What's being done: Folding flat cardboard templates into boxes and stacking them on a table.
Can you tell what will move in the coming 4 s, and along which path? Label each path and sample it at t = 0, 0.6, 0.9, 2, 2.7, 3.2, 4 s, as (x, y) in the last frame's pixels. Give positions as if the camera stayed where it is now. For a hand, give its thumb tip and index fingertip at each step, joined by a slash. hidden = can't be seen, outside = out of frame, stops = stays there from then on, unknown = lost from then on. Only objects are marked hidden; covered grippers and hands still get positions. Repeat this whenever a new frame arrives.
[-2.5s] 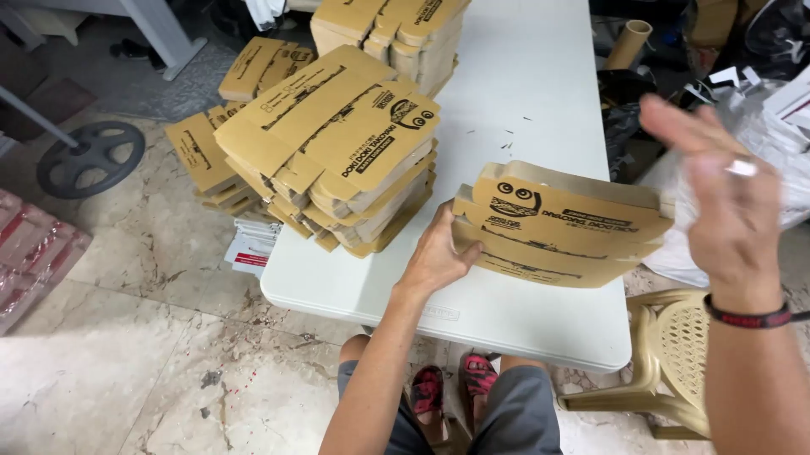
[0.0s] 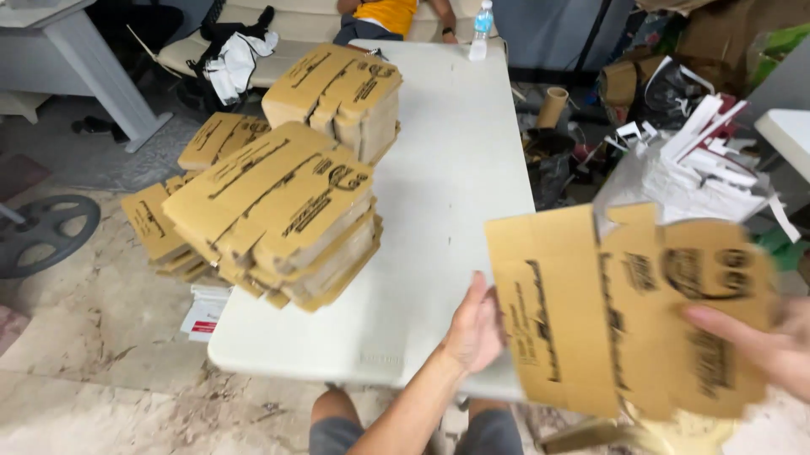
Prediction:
bundle of flat brown cardboard templates: (626, 316) outside outside outside outside outside outside
left hand: (480, 276)/(535, 281) outside/(395, 446) outside/(355, 437) (330, 443)/outside outside outside outside
right hand: (692, 309)/(698, 289) outside/(537, 381) (421, 423)/(412, 411) outside outside outside outside

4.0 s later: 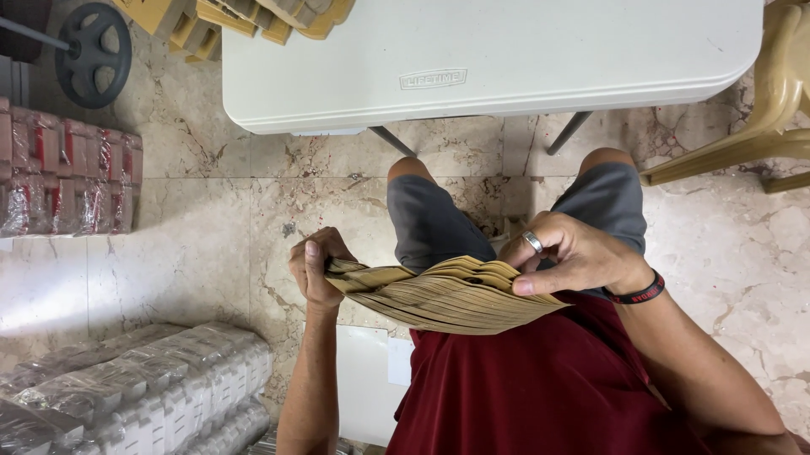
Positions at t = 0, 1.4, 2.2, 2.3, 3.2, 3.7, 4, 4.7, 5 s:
right hand: (504, 291)/(482, 282) (512, 278)/(473, 262) (499, 262)/(466, 239) (498, 265)/(464, 261) (506, 293)/(471, 258) (504, 311)/(469, 262) (506, 306)/(474, 263) (511, 303)/(478, 264) (502, 285)/(469, 257)

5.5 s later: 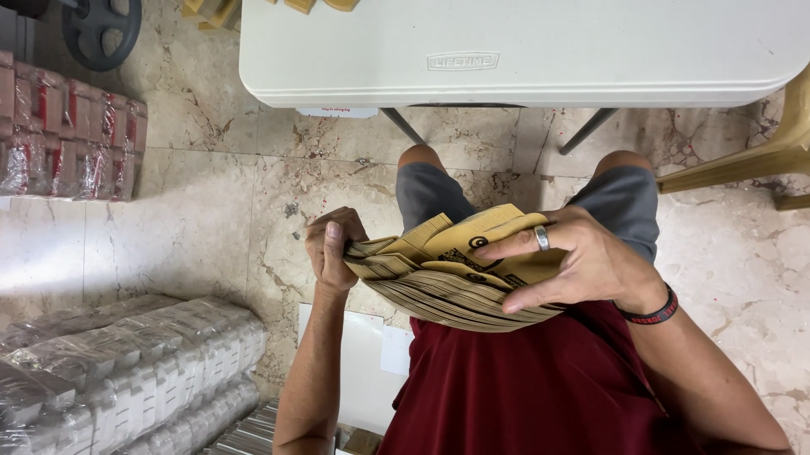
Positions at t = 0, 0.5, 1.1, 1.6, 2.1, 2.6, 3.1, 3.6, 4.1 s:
right hand: (506, 314)/(477, 255) (508, 306)/(479, 254) (503, 241)/(480, 233) (541, 258)/(485, 231) (506, 277)/(485, 235) (508, 230)/(482, 229) (509, 277)/(478, 235) (502, 269)/(480, 238) (503, 270)/(481, 239)

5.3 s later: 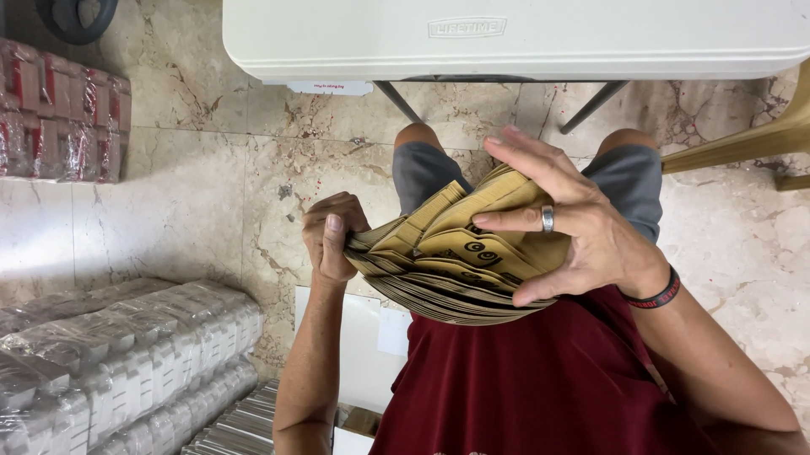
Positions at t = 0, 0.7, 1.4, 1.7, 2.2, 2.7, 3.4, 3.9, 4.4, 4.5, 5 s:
right hand: (510, 305)/(479, 222) (505, 235)/(478, 227) (501, 303)/(477, 225) (502, 290)/(479, 226) (498, 322)/(466, 236) (495, 307)/(470, 238) (493, 314)/(461, 240) (487, 303)/(464, 240) (484, 326)/(457, 239) (480, 320)/(459, 238) (480, 283)/(464, 241)

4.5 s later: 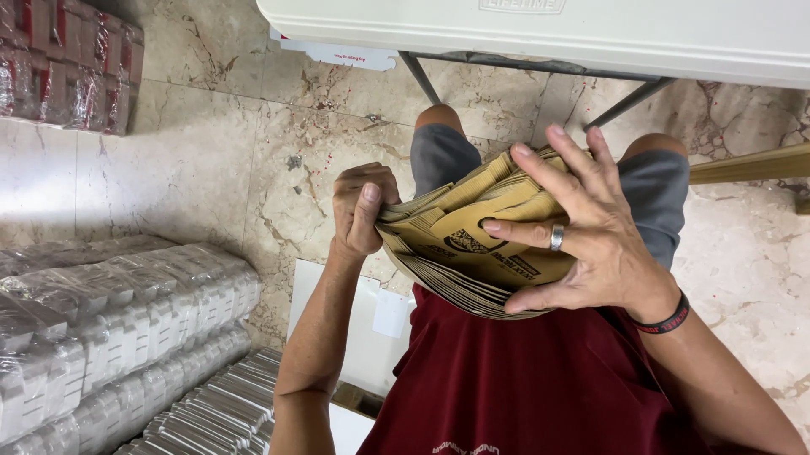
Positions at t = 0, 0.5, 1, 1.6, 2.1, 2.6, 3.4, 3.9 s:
left hand: (373, 185)/(381, 215) (374, 185)/(384, 213) (379, 180)/(391, 210) (381, 182)/(393, 210) (384, 175)/(399, 205) (386, 177)/(399, 207) stops
right hand: (500, 311)/(489, 224) (503, 274)/(493, 228) (498, 315)/(486, 223) (510, 232)/(499, 222) (492, 305)/(482, 227) (496, 276)/(488, 224) (491, 302)/(478, 229) (499, 247)/(493, 217)

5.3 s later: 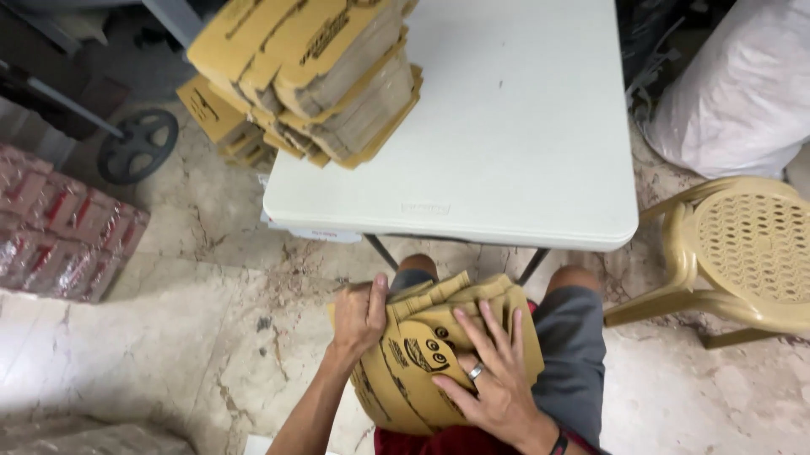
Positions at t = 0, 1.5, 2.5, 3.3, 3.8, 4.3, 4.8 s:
bundle of flat brown cardboard templates: (437, 354) (571, 163) (608, 156) stops
bundle of flat brown cardboard templates: (297, 38) (294, 23) (288, 16) (484, 124) (492, 70) (522, 99) (536, 88)
left hand: (382, 279)/(378, 318) outside outside (423, 123)/(414, 99) (406, 159)/(381, 181) (463, 128)/(447, 101) (473, 139)/(430, 100)
right hand: (432, 375)/(459, 372) (604, 79)/(605, 90) (421, 100)/(423, 91) (607, 90)/(553, 88) (529, 46)/(518, 42) (516, 78)/(518, 12) (608, 67)/outside

